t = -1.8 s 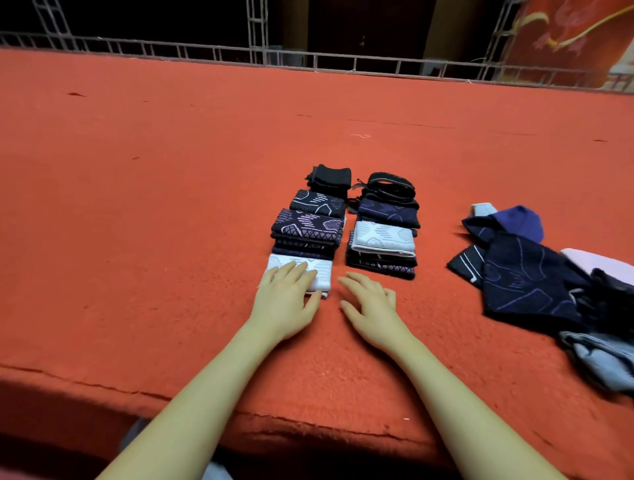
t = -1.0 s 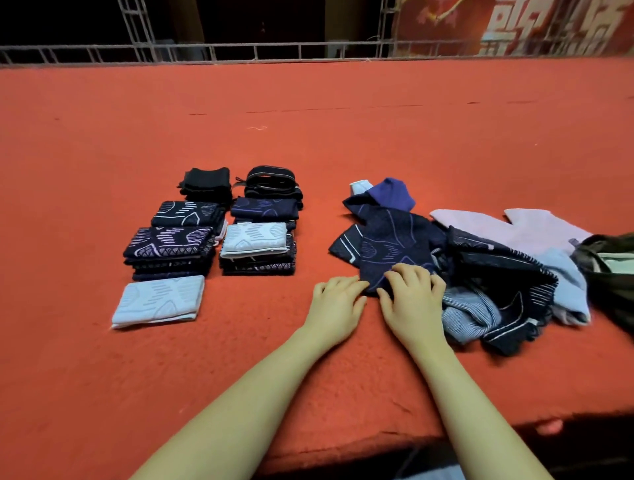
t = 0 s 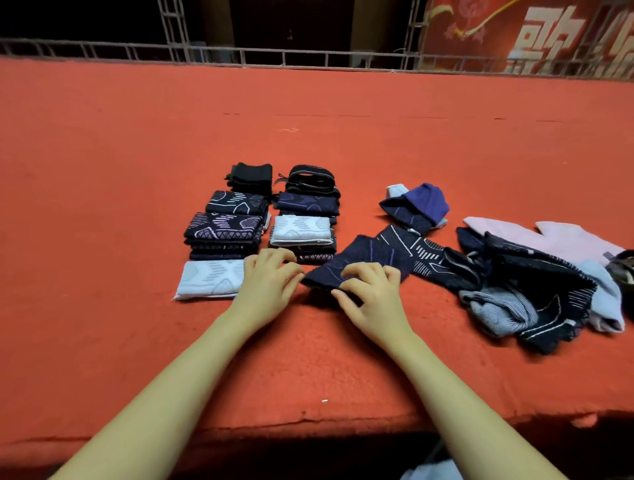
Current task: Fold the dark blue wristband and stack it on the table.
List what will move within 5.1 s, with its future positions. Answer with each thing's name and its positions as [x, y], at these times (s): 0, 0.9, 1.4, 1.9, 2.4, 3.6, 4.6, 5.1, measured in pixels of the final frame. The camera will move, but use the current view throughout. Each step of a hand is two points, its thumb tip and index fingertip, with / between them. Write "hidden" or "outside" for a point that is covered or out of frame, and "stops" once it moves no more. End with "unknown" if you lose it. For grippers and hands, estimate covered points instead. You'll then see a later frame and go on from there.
dark blue wristband: [357, 265] [328, 290] [330, 291] [337, 295] [330, 300] [340, 297] [340, 299] [334, 292]
left hand: [302, 273]/[302, 274] [355, 315]/[337, 282] [341, 327]/[334, 317] [365, 302]/[357, 269] [319, 296]/[307, 268] [347, 277]/[335, 251] [334, 298]/[346, 274] [325, 267]/[332, 255]
right hand: [336, 288]/[342, 291] [380, 285]/[393, 286] [374, 298]/[395, 298] [390, 287]/[397, 290] [351, 302]/[352, 297] [367, 281]/[349, 274] [350, 298]/[363, 294] [342, 284]/[346, 278]

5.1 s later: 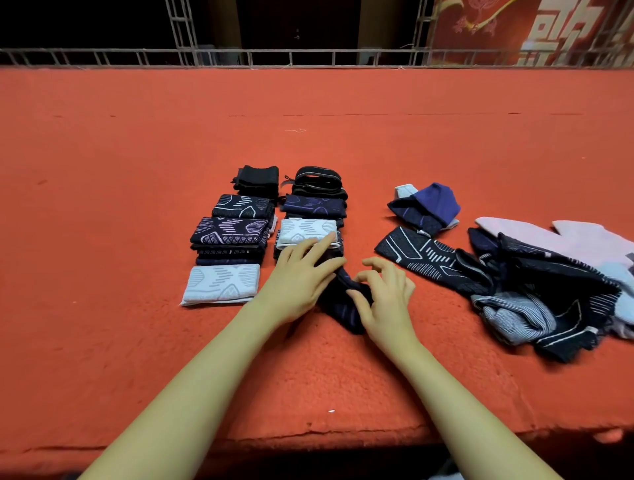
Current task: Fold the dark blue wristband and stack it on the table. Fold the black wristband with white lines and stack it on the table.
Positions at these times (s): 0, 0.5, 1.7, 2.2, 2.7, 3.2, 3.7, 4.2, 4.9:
dark blue wristband: [342, 297] [330, 296] [223, 279] [228, 276] [218, 277] stops
black wristband with white lines: [433, 260] [433, 260] [433, 260] [433, 260] [433, 260] [431, 258] [410, 266] [374, 297] [360, 301]
left hand: [332, 272]/[339, 259] [319, 290]/[319, 285] [207, 304]/[212, 286] [223, 298]/[221, 280] [364, 292]/[363, 281] [397, 263]/[400, 250] [392, 265]/[384, 267] [343, 318]/[334, 319] [319, 288]/[311, 282]
right hand: [350, 290]/[354, 283] [338, 299]/[339, 281] [234, 306]/[235, 282] [251, 294]/[248, 267] [403, 284]/[403, 272] [416, 266]/[416, 264] [408, 271]/[404, 272] [362, 317]/[354, 313] [397, 296]/[418, 271]

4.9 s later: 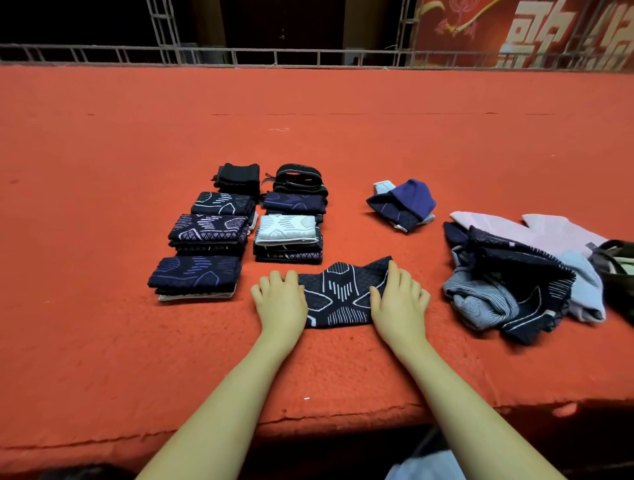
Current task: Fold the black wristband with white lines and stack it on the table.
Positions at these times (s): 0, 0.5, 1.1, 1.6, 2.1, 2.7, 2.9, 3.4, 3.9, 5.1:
black wristband with white lines: [339, 294] [324, 292] [323, 293] [319, 293] [299, 293] [295, 295] [295, 294] [319, 291] [325, 290] [327, 291]
left hand: [298, 282]/[290, 277] [272, 305]/[269, 291] [362, 296]/[362, 270] [356, 289]/[359, 265] [282, 304]/[270, 298] [274, 318]/[256, 310] [275, 318]/[258, 312] [316, 273]/[305, 256] [311, 281]/[314, 260] [322, 274]/[329, 244]
right hand: [374, 288]/[394, 264] [371, 289]/[388, 274] [381, 289]/[391, 286] [370, 292]/[373, 287] [312, 303]/[316, 296] [310, 300]/[308, 268] [309, 302]/[307, 271] [328, 277]/[323, 262] [329, 289]/[342, 290] [335, 288]/[339, 282]

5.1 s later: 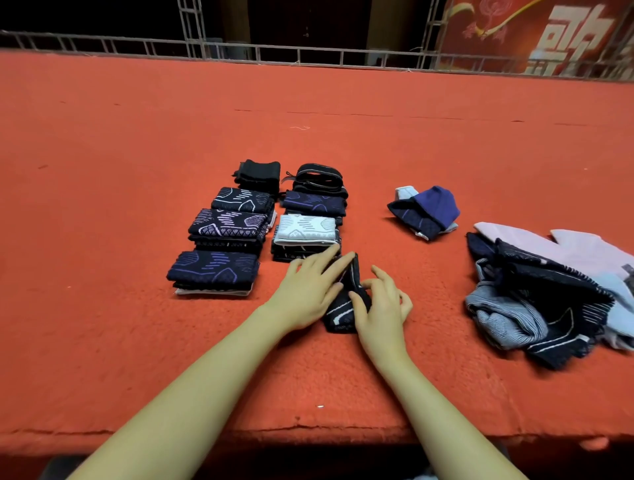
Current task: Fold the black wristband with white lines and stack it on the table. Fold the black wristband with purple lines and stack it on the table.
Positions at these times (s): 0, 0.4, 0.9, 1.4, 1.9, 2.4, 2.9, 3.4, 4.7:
black wristband with white lines: [345, 297] [323, 270] [311, 284] [302, 284] [305, 280] [290, 279] stops
black wristband with purple lines: [552, 272] [552, 272] [552, 272] [552, 272] [552, 272] [552, 272] [552, 281] [545, 272] [341, 272]
left hand: [341, 280]/[350, 249] [309, 268]/[317, 248] [293, 272]/[297, 263] [283, 305]/[280, 299] [295, 300]/[287, 296] [399, 286]/[395, 281] [491, 255]/[499, 242] [500, 239]/[507, 235] [286, 253]/[276, 261]
right hand: [353, 294]/[358, 289] [334, 268]/[330, 252] [319, 279]/[318, 267] [309, 304]/[307, 297] [319, 301]/[312, 285] [441, 266]/[434, 255] [509, 274]/[523, 272] [519, 247]/[514, 246] [352, 263]/[354, 239]

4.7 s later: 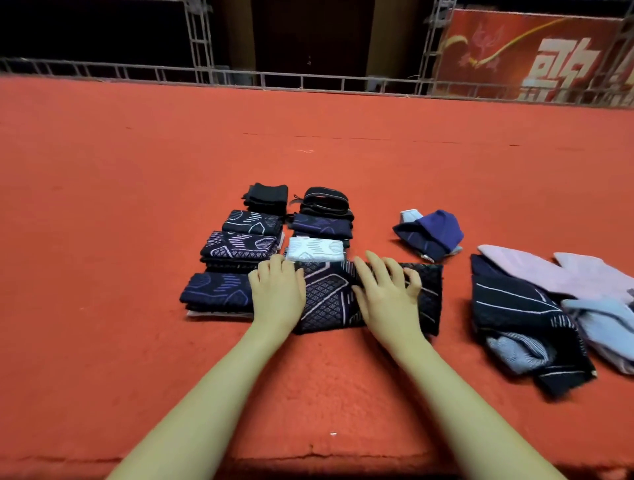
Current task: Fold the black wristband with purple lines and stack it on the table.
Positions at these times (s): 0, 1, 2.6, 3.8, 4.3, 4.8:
black wristband with purple lines: [352, 295] [358, 303] [358, 330] [343, 333] [372, 330] [370, 331]
left hand: [297, 275]/[286, 283] [340, 317]/[339, 307] [392, 343]/[381, 307] [317, 335]/[311, 298] [359, 327]/[371, 300] [370, 335]/[371, 306]
right hand: [361, 286]/[363, 262] [367, 337]/[368, 321] [421, 337]/[420, 316] [357, 335]/[348, 311] [395, 321]/[385, 331] [388, 330]/[397, 325]

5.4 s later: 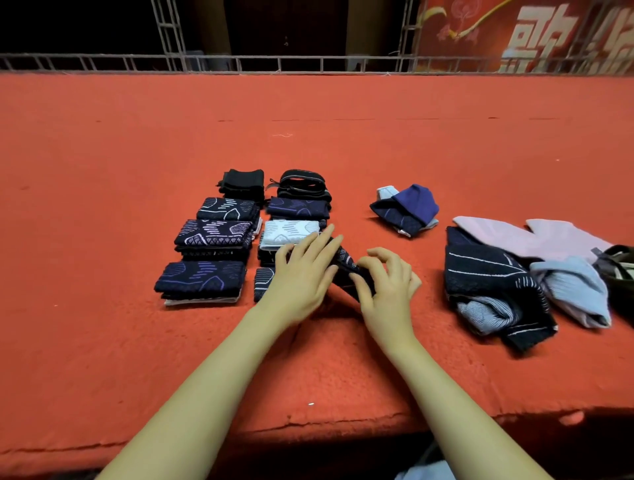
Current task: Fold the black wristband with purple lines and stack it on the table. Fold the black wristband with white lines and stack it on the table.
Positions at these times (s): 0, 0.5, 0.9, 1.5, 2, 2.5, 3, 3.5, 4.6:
black wristband with purple lines: [346, 274] [310, 254] [298, 273] [298, 276] [299, 272] [272, 276] stops
black wristband with white lines: [495, 279] [495, 279] [495, 279] [495, 279] [495, 279] [495, 279] [519, 290] [485, 259] [349, 274]
left hand: [334, 265]/[338, 236] [289, 253]/[293, 245] [275, 291]/[275, 288] [283, 289]/[290, 261] [300, 287]/[295, 278] [415, 277]/[407, 264] [445, 275]/[452, 250] [416, 235]/[415, 231] [320, 276]/[305, 258]
right hand: [354, 272]/[354, 264] [313, 256]/[314, 244] [302, 288]/[303, 281] [303, 289]/[301, 260] [328, 286]/[327, 272] [439, 269]/[446, 257] [461, 264]/[457, 266] [431, 225]/[429, 222] [351, 299]/[355, 272]

